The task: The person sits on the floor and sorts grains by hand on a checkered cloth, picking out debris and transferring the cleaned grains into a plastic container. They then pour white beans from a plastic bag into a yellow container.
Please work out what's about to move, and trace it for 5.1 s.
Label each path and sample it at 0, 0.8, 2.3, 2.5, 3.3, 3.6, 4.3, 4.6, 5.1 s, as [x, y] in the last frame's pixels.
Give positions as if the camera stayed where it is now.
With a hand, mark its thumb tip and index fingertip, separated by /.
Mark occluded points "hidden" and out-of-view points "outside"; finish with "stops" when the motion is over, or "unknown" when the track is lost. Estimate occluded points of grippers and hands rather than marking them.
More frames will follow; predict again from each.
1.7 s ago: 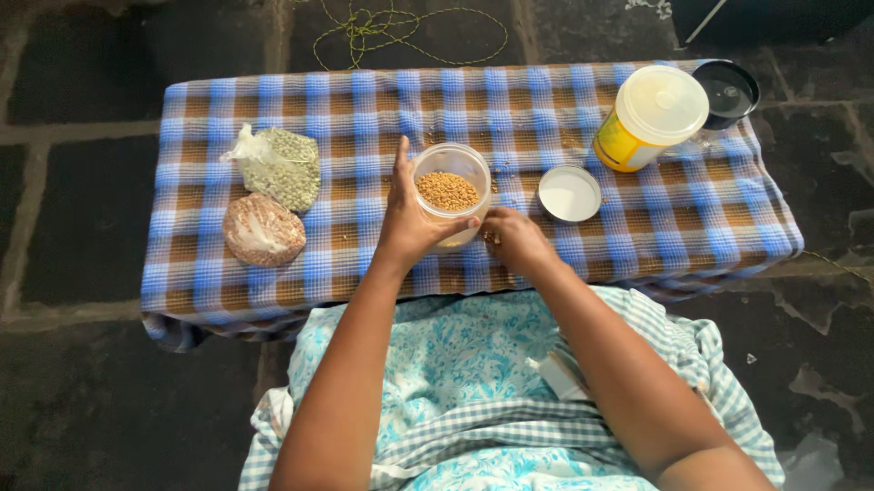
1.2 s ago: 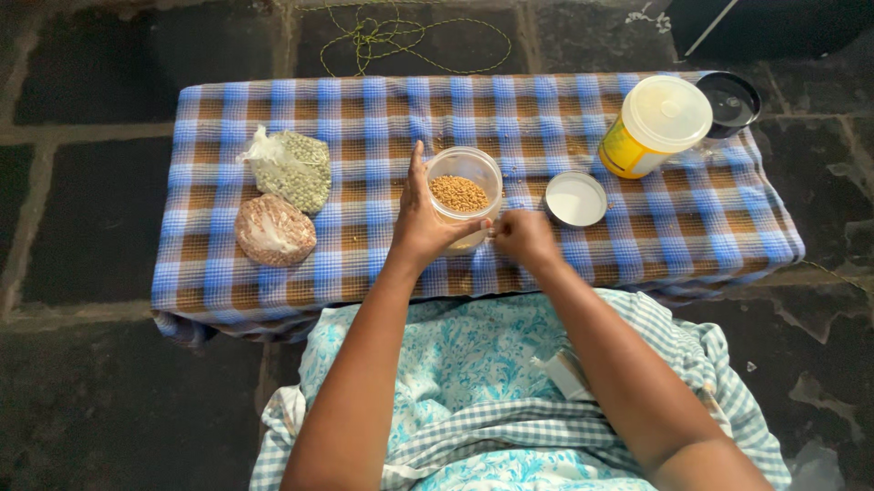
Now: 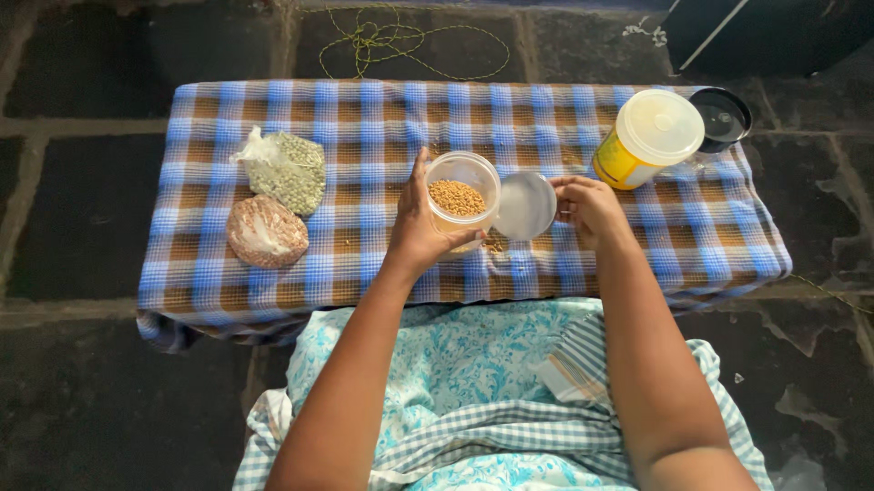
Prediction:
clear jar of golden grains: [462, 203] [480, 214] [487, 222] [486, 223] [486, 228] [587, 216] [721, 223] [743, 228] [743, 228]
silver jar lid: [523, 206] [510, 192] [492, 193] [496, 193] [498, 202] [627, 182] [772, 191] [792, 203] [792, 203]
yellow plastic container: [642, 147] [642, 147] [642, 147] [642, 147] [642, 147] [642, 147] [642, 147] [642, 147] [624, 155]
left hand: [487, 241]/[420, 150] [500, 253]/[459, 171] [508, 253]/[467, 172] [505, 255]/[470, 171] [500, 259]/[451, 181] [503, 266]/[457, 184] [501, 265]/[465, 193] [503, 260]/[467, 187] [507, 249]/[467, 180]
right hand: [561, 191]/[553, 185] [501, 238]/[512, 153] [538, 174]/[544, 157] [490, 227]/[513, 149] [472, 236]/[511, 175] [585, 194]/[638, 168] [706, 192]/[774, 180] [680, 182]/[747, 162] [607, 156]/[654, 132]

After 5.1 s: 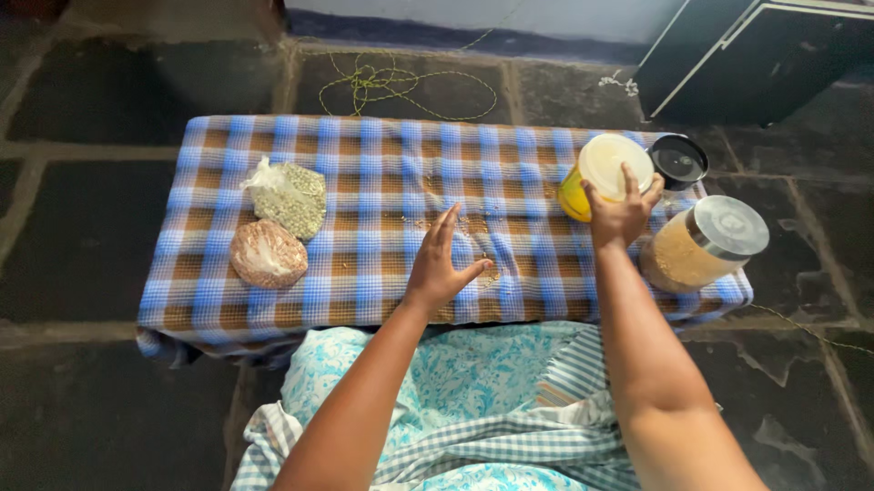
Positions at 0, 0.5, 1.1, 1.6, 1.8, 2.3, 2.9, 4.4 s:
yellow plastic container: [597, 185] [467, 237] [476, 240] [476, 246] [474, 259] [486, 278] [500, 243] [479, 252]
translucent plastic lid: [616, 165] [479, 223] [488, 224] [490, 226] [492, 231] [541, 201] [541, 204] [540, 212]
plastic bag of pale green beans: [289, 196] [289, 196] [289, 196] [289, 196] [289, 196] [289, 196] [289, 196] [399, 269]
left hand: [493, 266]/[457, 204] [484, 271]/[436, 207] [494, 273]/[445, 204] [497, 280]/[454, 208] [491, 286]/[451, 209] [460, 253]/[483, 249] [500, 286]/[472, 205] [423, 232]/[398, 228]
right hand: [583, 186]/[622, 166] [476, 250]/[494, 212] [475, 247]/[496, 207] [474, 250]/[495, 206] [484, 264]/[488, 205] [592, 210]/[522, 181] [584, 196]/[560, 195] [509, 233]/[507, 213]

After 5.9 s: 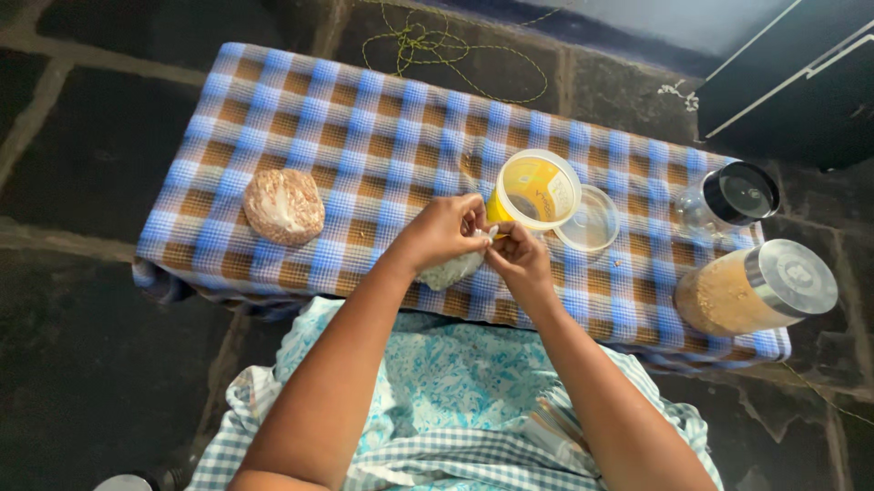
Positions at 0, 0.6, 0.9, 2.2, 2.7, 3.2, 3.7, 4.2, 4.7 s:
plastic bag of pale green beans: [453, 265] [476, 250] [480, 258] [473, 263] [479, 262] [471, 264] [469, 259] stops
left hand: [489, 242]/[479, 224] [492, 243]/[501, 222] [492, 244]/[489, 228] [480, 226]/[467, 212] [478, 229]/[465, 218] [472, 227]/[462, 217] [474, 211]/[467, 201] [462, 220]/[457, 206] [448, 194]/[438, 188]
right hand: [485, 246]/[486, 230] [491, 240]/[509, 219] [491, 241]/[510, 229] [498, 234]/[503, 223] [488, 240]/[497, 233] [481, 249]/[490, 241] [482, 247]/[486, 224] [473, 241]/[482, 231] [480, 260]/[497, 246]

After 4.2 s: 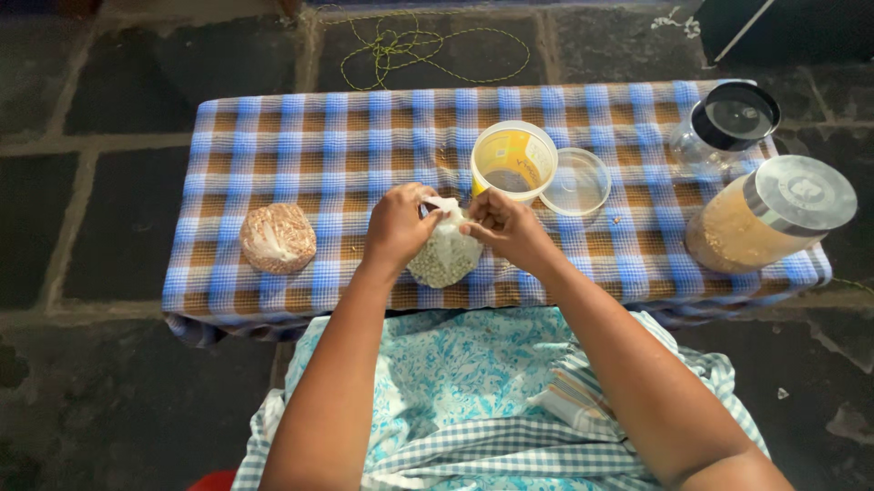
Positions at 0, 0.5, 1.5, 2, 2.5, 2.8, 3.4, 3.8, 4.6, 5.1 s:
plastic bag of pale green beans: [444, 251] [444, 243] [462, 235] [469, 247] [442, 254] [418, 242] [409, 244] [422, 187] [424, 153] [398, 144]
left hand: [445, 211]/[438, 199] [424, 189]/[414, 187] [402, 161]/[399, 159] [467, 221]/[454, 210] [424, 198]/[443, 169] [390, 174]/[392, 133] [394, 177]/[401, 137] [380, 167]/[375, 131] [401, 189]/[399, 167] [357, 150]/[356, 139]
right hand: [461, 228]/[469, 216] [470, 246]/[484, 227] [520, 201]/[527, 191] [531, 205]/[516, 203] [483, 231]/[460, 208] [468, 250]/[461, 240] [455, 264]/[450, 199] [487, 127]/[471, 131] [545, 54]/[509, 57] [538, 48]/[514, 53]

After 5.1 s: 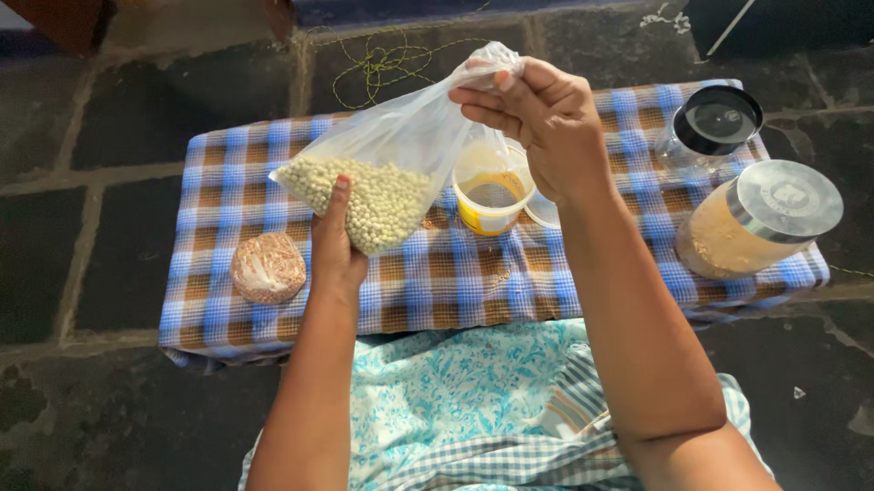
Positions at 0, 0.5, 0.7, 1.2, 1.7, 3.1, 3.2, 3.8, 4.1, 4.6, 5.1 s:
plastic bag of pale green beans: [378, 175] [385, 159] [393, 165] [390, 164] [391, 162] [376, 156] [377, 156] [376, 155] [376, 154] [378, 153] [383, 151]
left hand: [341, 181]/[344, 168] [335, 157]/[340, 143] [344, 163]/[349, 150] [342, 162]/[347, 146] [341, 157]/[347, 138] [315, 156]/[323, 141] [315, 153]/[325, 140] [312, 151]/[323, 139] [310, 151]/[322, 140] [298, 148]/[296, 130] [282, 151]/[299, 136]
right hand: [504, 76]/[481, 81] [508, 83]/[493, 73] [514, 79]/[498, 72] [512, 83]/[499, 74] [517, 81]/[505, 72] [528, 71]/[507, 72] [529, 72]/[510, 71] [539, 69]/[520, 61] stops

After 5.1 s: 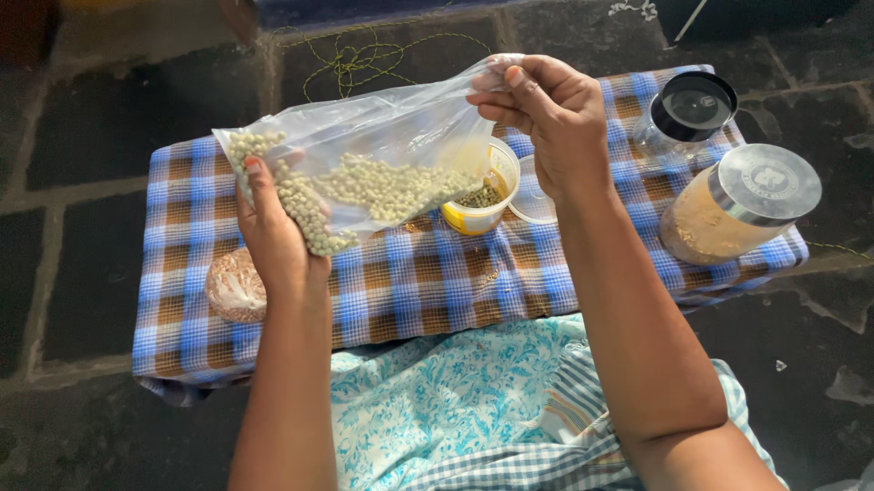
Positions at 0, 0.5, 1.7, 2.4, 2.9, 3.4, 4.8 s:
plastic bag of pale green beans: [358, 160] [364, 159] [369, 163] [368, 162] [382, 164] [395, 165] [400, 159]
left hand: [251, 164]/[268, 147] [255, 164]/[277, 146] [278, 162]/[275, 151] [269, 165]/[277, 155] [344, 188]/[305, 137] [329, 192]/[318, 163] [332, 186]/[322, 151]

